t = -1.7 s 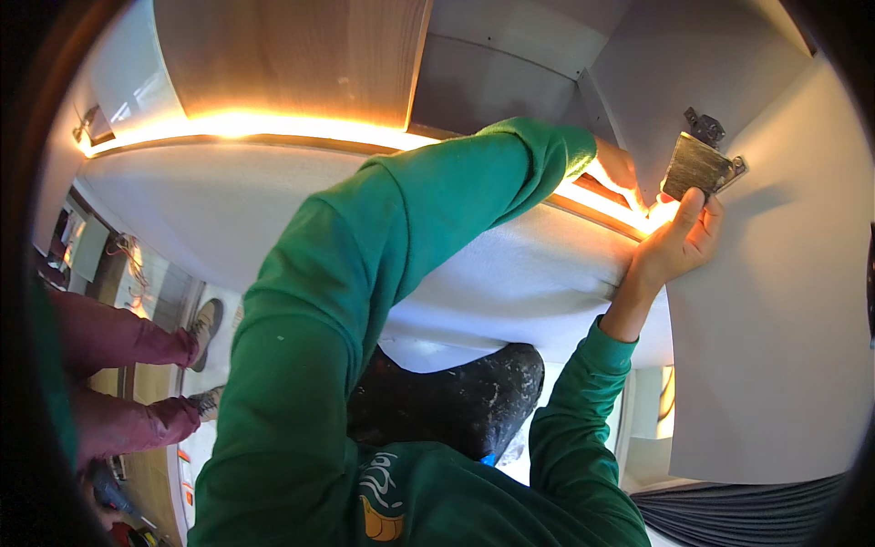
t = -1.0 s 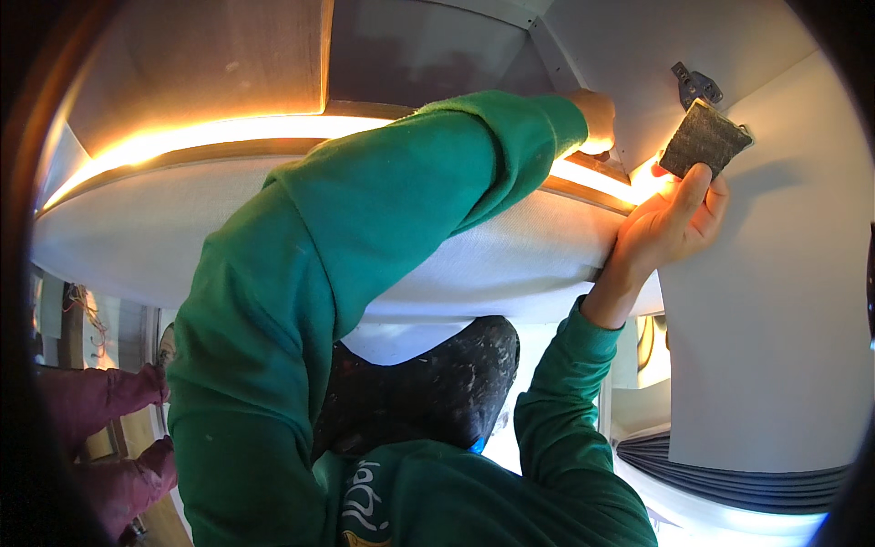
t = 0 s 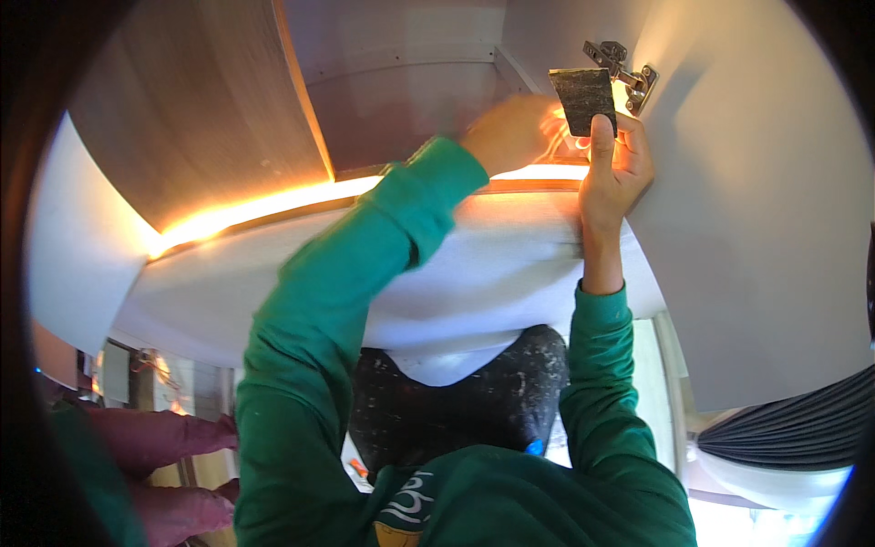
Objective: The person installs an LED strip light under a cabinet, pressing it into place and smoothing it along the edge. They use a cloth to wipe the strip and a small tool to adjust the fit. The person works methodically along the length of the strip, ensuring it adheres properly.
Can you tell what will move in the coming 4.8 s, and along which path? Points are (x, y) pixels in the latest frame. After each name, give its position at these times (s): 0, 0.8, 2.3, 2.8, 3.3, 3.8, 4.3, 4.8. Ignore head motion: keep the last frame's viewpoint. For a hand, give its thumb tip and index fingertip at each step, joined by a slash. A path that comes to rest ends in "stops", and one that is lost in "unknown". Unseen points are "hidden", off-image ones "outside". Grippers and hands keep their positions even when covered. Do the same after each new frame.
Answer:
small dark rectangular scraper card: (584, 100) (572, 100) (586, 107) (589, 108) (557, 108) (455, 159) (366, 164) (409, 159)
left hand: (558, 141)/(552, 133) (505, 208)/(456, 148) (455, 209)/(381, 161) (458, 230)/(407, 175) (271, 225)/(266, 215) (274, 235)/(274, 225) stops
right hand: (593, 120)/(591, 116) (584, 118)/(581, 111) (600, 122)/(592, 118) (602, 120)/(595, 118) (558, 123)/(565, 118) (460, 159)/(445, 146) (399, 178)/(383, 161) (444, 170)/(418, 151)

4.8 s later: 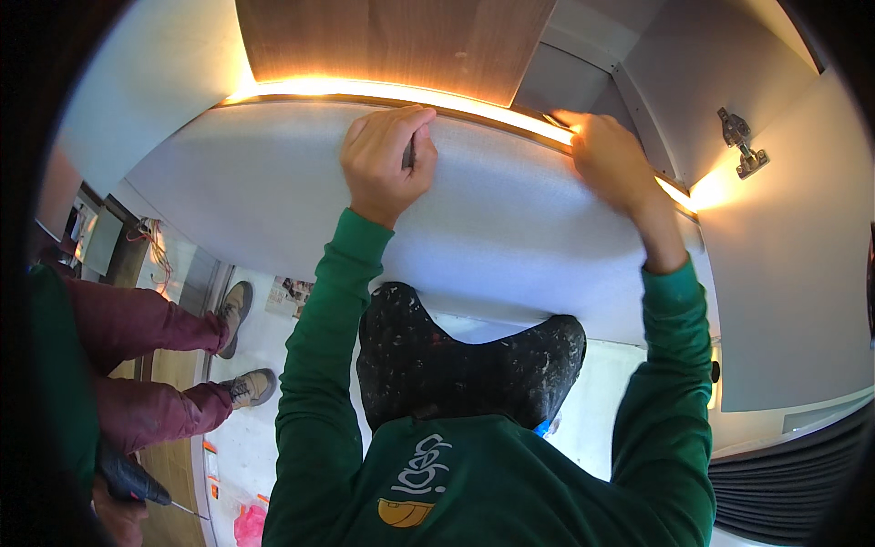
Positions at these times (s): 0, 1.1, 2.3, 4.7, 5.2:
small dark rectangular scraper card: (558, 122) (562, 114) (601, 141) hidden hidden
left hand: (422, 125)/(433, 116) (424, 133)/(431, 115) (420, 137)/(432, 114) (454, 129)/(446, 130) (445, 143)/(453, 126)
right hand: (588, 145)/(566, 119) (563, 120)/(540, 106) (603, 146)/(581, 124) (558, 116)/(563, 110) (559, 117)/(566, 109)

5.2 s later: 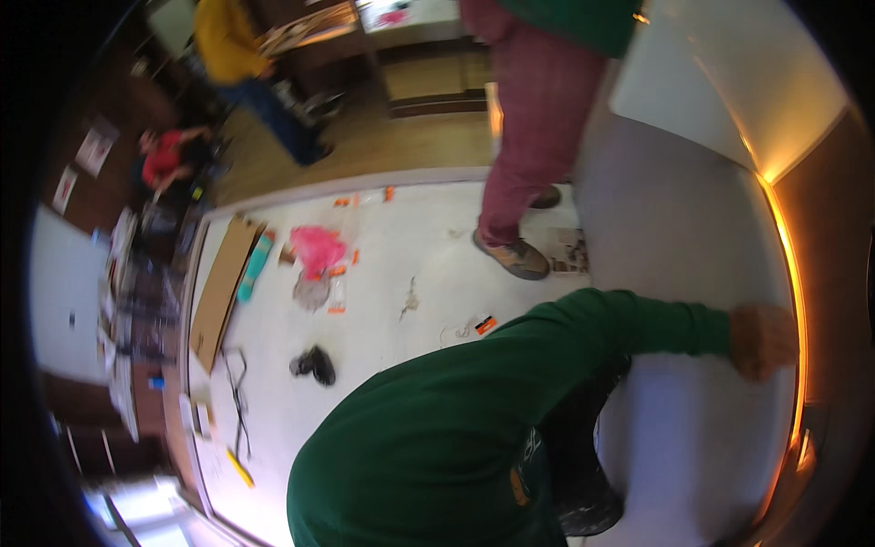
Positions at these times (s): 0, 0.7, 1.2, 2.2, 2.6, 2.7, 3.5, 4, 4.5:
small dark rectangular scraper card: hidden (797, 406) (797, 436) hidden hidden hidden hidden hidden (801, 405)
left hand: (772, 364)/(785, 364) (774, 348)/(792, 345) (774, 348)/(792, 342) (767, 351)/(789, 349) (766, 351)/(789, 350) (765, 348)/(788, 349) (769, 352)/(788, 343) stops
right hand: (798, 433)/(800, 434) (793, 412)/(794, 422) (796, 441)/(787, 452) (778, 503)/(769, 514) (784, 482)/(775, 492) (782, 484)/(773, 494) (774, 497)/(770, 499) (788, 441)/(791, 433) (797, 426)/(799, 414)

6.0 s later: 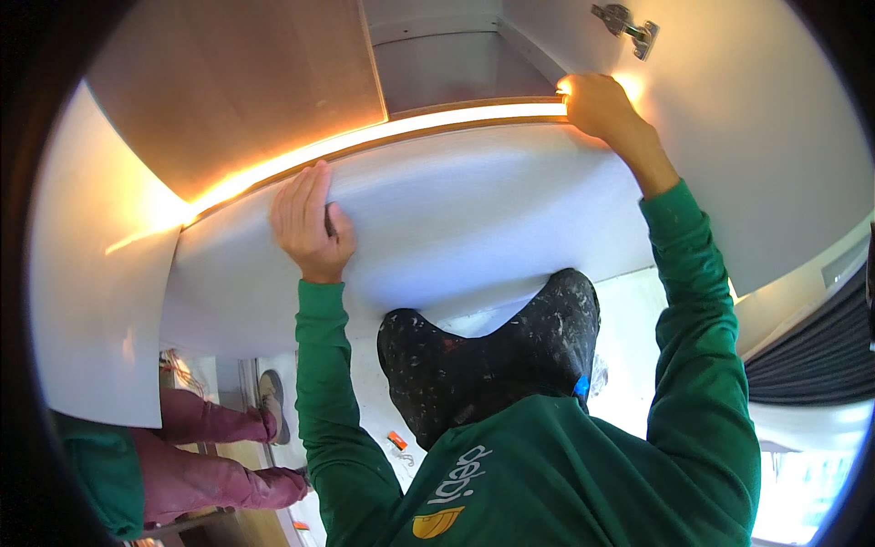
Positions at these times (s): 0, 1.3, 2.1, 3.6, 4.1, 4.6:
left hand: (333, 198)/(328, 167) (335, 201)/(328, 169) (357, 176)/(353, 152) (529, 77)/(440, 109) (491, 92)/(393, 123) (548, 89)/(465, 104)
right hand: (568, 95)/(569, 99) (525, 95)/(521, 89) (612, 159)/(594, 118) (574, 322)/(572, 301) stops

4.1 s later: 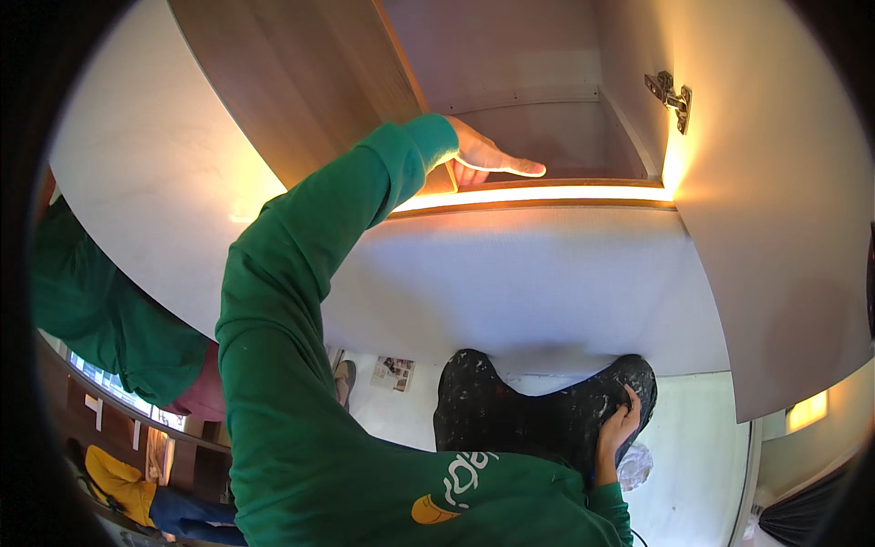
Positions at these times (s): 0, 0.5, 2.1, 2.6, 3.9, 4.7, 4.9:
left hand: (544, 173)/(474, 190) (579, 173)/(534, 180) (677, 172)/(650, 169) (578, 229)/(510, 214) (388, 218)/(387, 218) stops

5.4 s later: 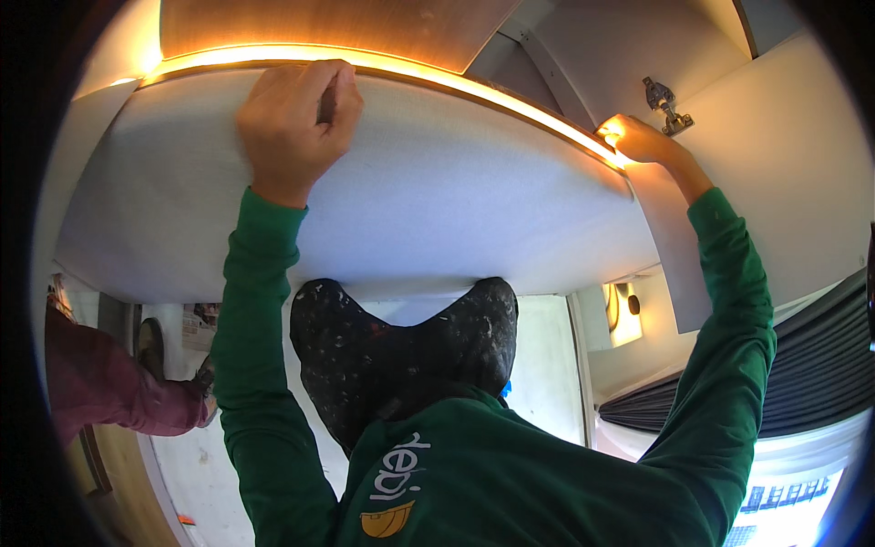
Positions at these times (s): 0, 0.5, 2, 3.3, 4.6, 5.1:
small dark rectangular scraper card: (604, 133) (516, 79) (552, 106) (606, 89) hidden hidden
left hand: (343, 71)/(345, 72) (337, 74)/(345, 73) (331, 75)/(344, 78) (328, 83)/(344, 75) (602, 152)/(565, 113) (584, 137)/(560, 132)
right hand: (603, 133)/(604, 139) (504, 83)/(491, 83) (550, 110)/(533, 96) (617, 98)/(616, 99) (498, 330)/(497, 313) (499, 331)/(498, 314)

